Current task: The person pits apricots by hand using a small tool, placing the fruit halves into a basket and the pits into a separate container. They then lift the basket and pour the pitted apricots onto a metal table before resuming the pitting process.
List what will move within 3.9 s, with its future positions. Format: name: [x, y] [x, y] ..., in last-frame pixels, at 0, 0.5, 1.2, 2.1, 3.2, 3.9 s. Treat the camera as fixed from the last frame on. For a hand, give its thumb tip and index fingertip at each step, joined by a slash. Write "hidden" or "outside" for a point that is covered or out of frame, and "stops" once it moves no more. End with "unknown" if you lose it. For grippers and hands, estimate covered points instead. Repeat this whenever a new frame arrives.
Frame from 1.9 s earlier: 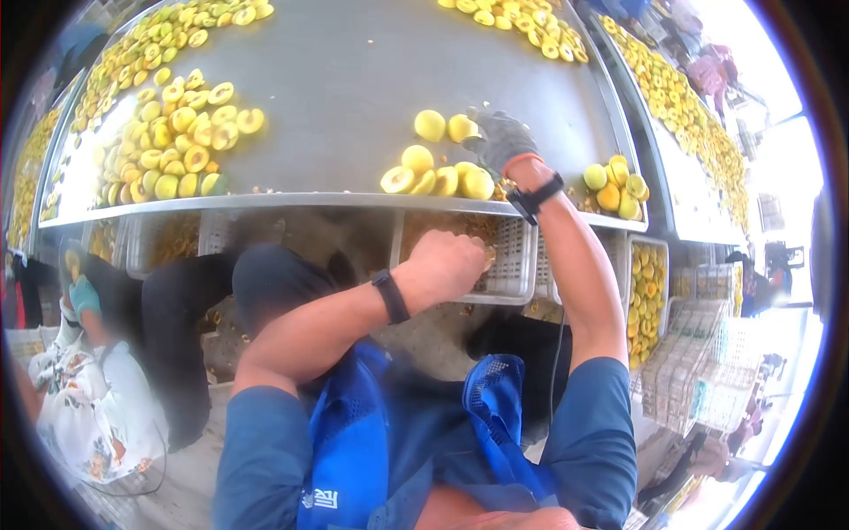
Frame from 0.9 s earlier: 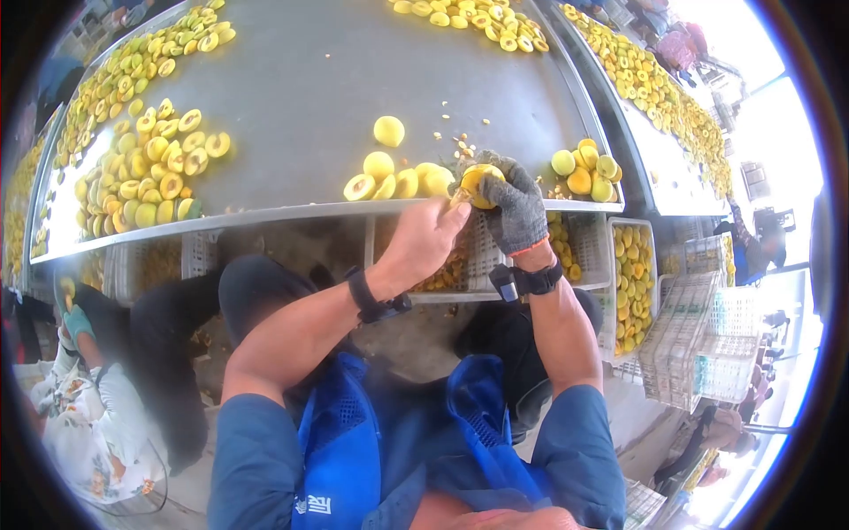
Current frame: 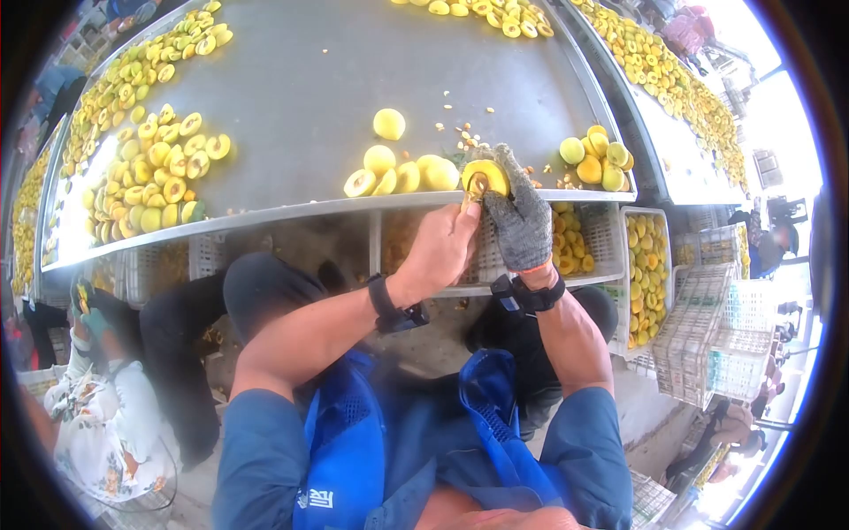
small wooden-handled pitting tool: [471, 196] [477, 191] [489, 218] [497, 249] [467, 273] [462, 203]
yellow apricot half: [484, 179] [489, 175] [499, 194] [511, 214] hidden hidden
yellow apricot half: [442, 175] [442, 175] [442, 175] [442, 175] [442, 175] [485, 174]
left hand: [474, 207]/[474, 237] [476, 194]/[477, 235] [492, 214]/[476, 254] [497, 229]/[495, 272] [463, 280]/[444, 278] [464, 220]/[450, 240]
right hand: [488, 195]/[500, 153] [493, 191]/[500, 151] [508, 199]/[507, 159] [521, 231]/[507, 188] [461, 180]/[469, 153] [485, 188]/[492, 148]

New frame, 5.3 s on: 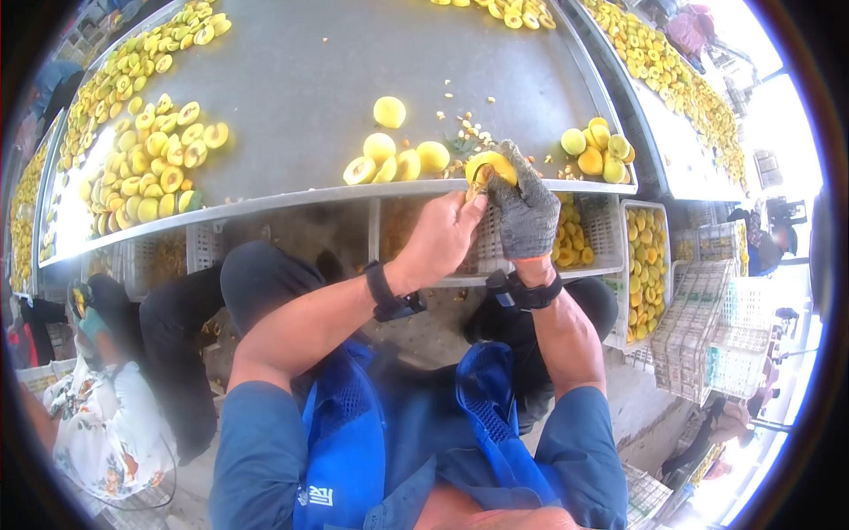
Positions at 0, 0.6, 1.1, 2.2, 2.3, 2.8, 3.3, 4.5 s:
small wooden-handled pitting tool: [475, 188] [479, 196] [485, 191] [489, 189] [492, 190] [496, 220] [498, 236] [461, 263]
yellow apricot half: [490, 168] [495, 174] [494, 172] [489, 165] [491, 169] [503, 186] [511, 202] [525, 216]
left hand: [484, 199]/[478, 219] [485, 203]/[478, 233] [487, 197]/[483, 228] [488, 189]/[484, 223] [491, 193]/[482, 228] [499, 202]/[489, 242] [500, 218]/[491, 259] [462, 272]/[439, 271]
right hand: [493, 180]/[503, 148] [502, 183]/[501, 150] [499, 182]/[501, 150] [493, 182]/[501, 148] [496, 182]/[501, 147] [515, 195]/[508, 158] [518, 214]/[512, 177] [519, 218]/[524, 198]

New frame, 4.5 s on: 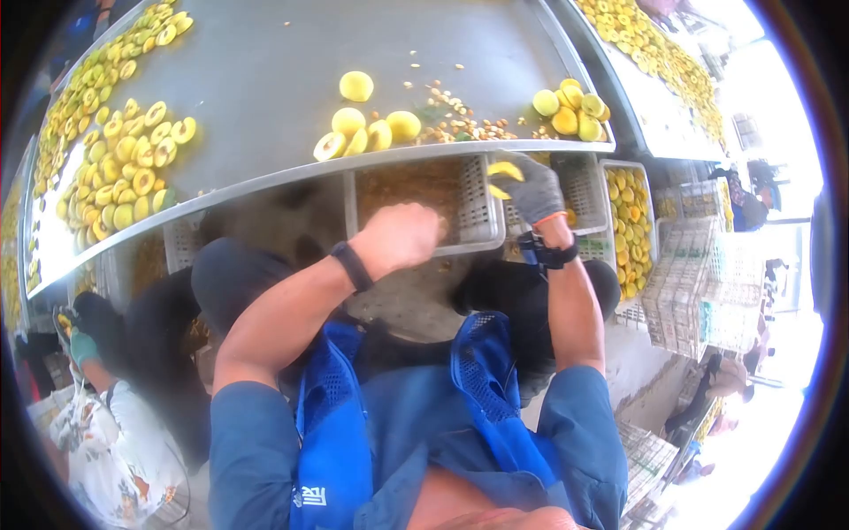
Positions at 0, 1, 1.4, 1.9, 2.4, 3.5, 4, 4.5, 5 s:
small wooden-handled pitting tool: [442, 228] [439, 202] [432, 151] [448, 158] [455, 161] [478, 165] [475, 197] [427, 203] [436, 220]
yellow apricot half: [402, 127] [451, 102] [455, 124] [463, 142] [464, 146] [482, 145] [484, 158] [508, 158] hidden
left hand: [443, 237]/[420, 239] [441, 213]/[416, 216] [434, 158]/[427, 184] [451, 168]/[433, 191] [459, 170]/[451, 204] [476, 169]/[467, 212] [476, 180]/[463, 224] [428, 219]/[404, 218] [432, 233]/[411, 226]
right hand: [497, 179]/[500, 158] [449, 115]/[446, 82] [454, 138]/[460, 106] [462, 147]/[462, 115] [468, 155]/[466, 111] [490, 157]/[486, 120] [487, 169]/[479, 138] [508, 161]/[510, 136] [541, 151]/[545, 133]

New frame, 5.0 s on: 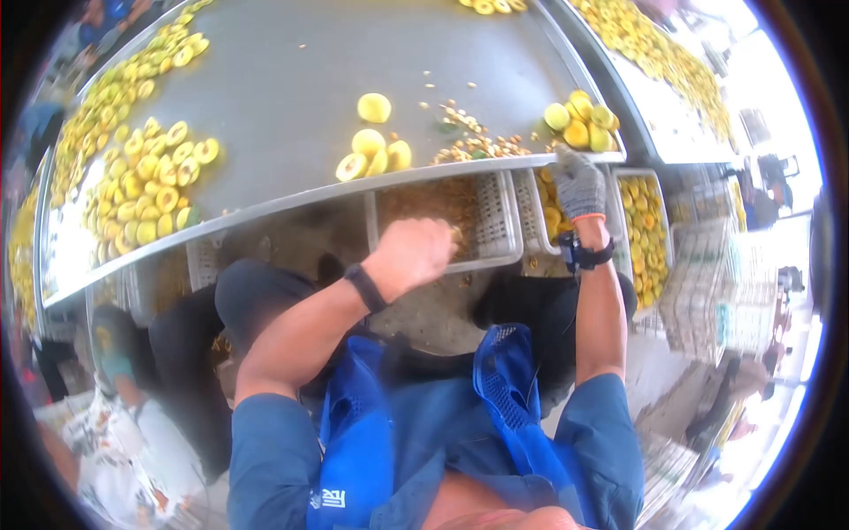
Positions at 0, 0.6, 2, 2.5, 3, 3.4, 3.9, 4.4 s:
yellow apricot half: [398, 155] [422, 147] [606, 161] [542, 57] outside outside [755, 98] [788, 344]
left hand: [453, 248]/[432, 242] [447, 250]/[425, 242] [591, 187]/[580, 213] [564, 97]/[546, 83] unknown
right hand: [554, 165]/[557, 148] [420, 149]/[422, 126] [603, 178]/[620, 157] [548, 59]/[550, 50] outside outside unknown

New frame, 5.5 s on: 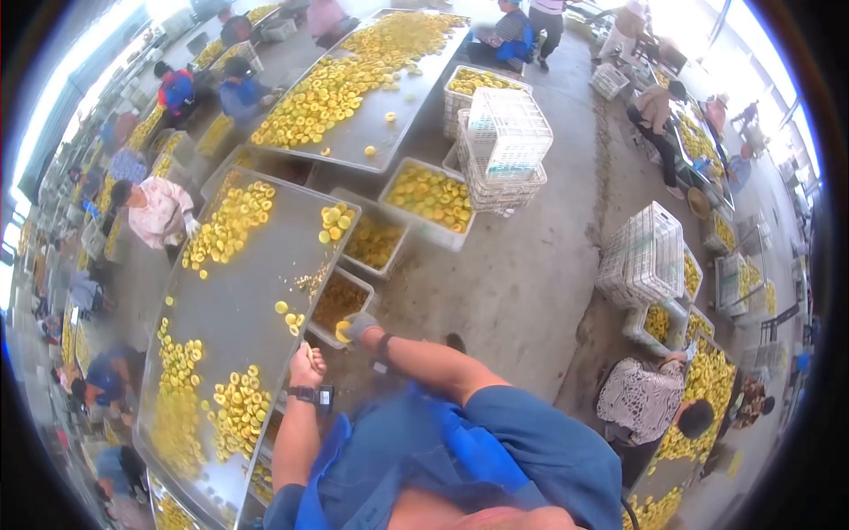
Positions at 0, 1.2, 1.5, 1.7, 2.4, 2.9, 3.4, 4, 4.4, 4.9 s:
small wooden-handled pitting tool: [308, 350] hidden hidden hidden [520, 324] [432, 327] [461, 287] [446, 321] [448, 313] [417, 308]
yellow apricot half: [344, 330] [484, 388] [518, 359] [545, 339] hidden hidden hidden hidden hidden hidden
white plastic basket of apricot halves: hidden [573, 124] [573, 124] [573, 124] [573, 124] [551, 256] [531, 268] [496, 300] [491, 301] [469, 289]
left hand: [302, 342]/[311, 350] [310, 366]/[310, 370] [312, 353]/[311, 357] [383, 353]/[381, 356] [528, 330]/[525, 334] [438, 333]/[437, 335] [469, 290]/[466, 293] [453, 320]/[451, 320] [456, 314]/[458, 314] [427, 306]/[429, 309]
right hand: [335, 329]/[342, 323] [484, 384]/[489, 377] [519, 356]/[519, 347] [547, 337]/[546, 330] [553, 312]/[553, 311] [529, 277]/[530, 277] [504, 299]/[507, 296] [543, 303]/[551, 302] [533, 294]/[535, 295] [532, 272]/[530, 274]

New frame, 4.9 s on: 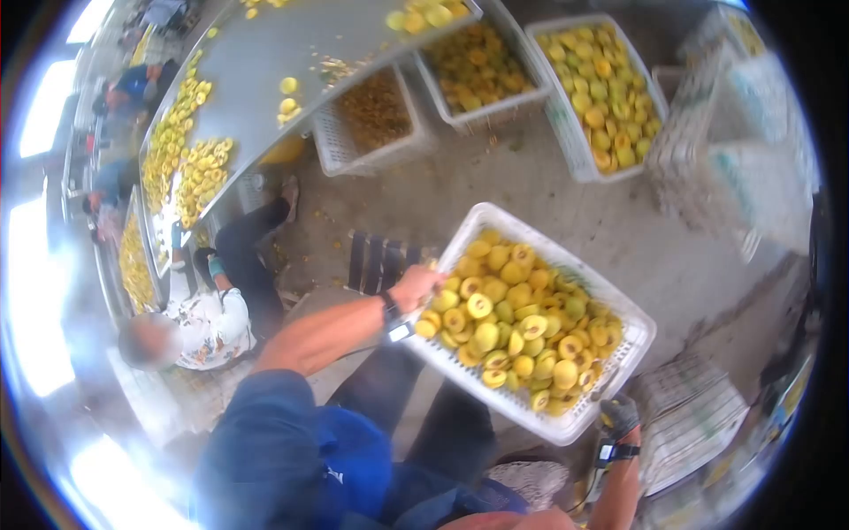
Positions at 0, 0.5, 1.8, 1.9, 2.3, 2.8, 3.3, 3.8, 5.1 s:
small wooden-handled pitting tool: [432, 265] [217, 240] [210, 110] [219, 112] [174, 83] [182, 83] [198, 25] outside outside
white plastic basket of apricot halves: [525, 323] [282, 212] [250, 86] [256, 86] [236, 50] [263, 63] [262, 23] outside outside
left hand: [447, 279]/[447, 282] [229, 245]/[235, 253] [212, 112]/[212, 120] [220, 114]/[221, 120] [181, 75]/[190, 77] [194, 77]/[194, 83] [205, 21]/[205, 29] outside outside
right hand: [604, 405]/[601, 399] [405, 217]/[430, 221] outside outside outside [396, 38]/[402, 62] [364, 17]/[368, 35] outside outside

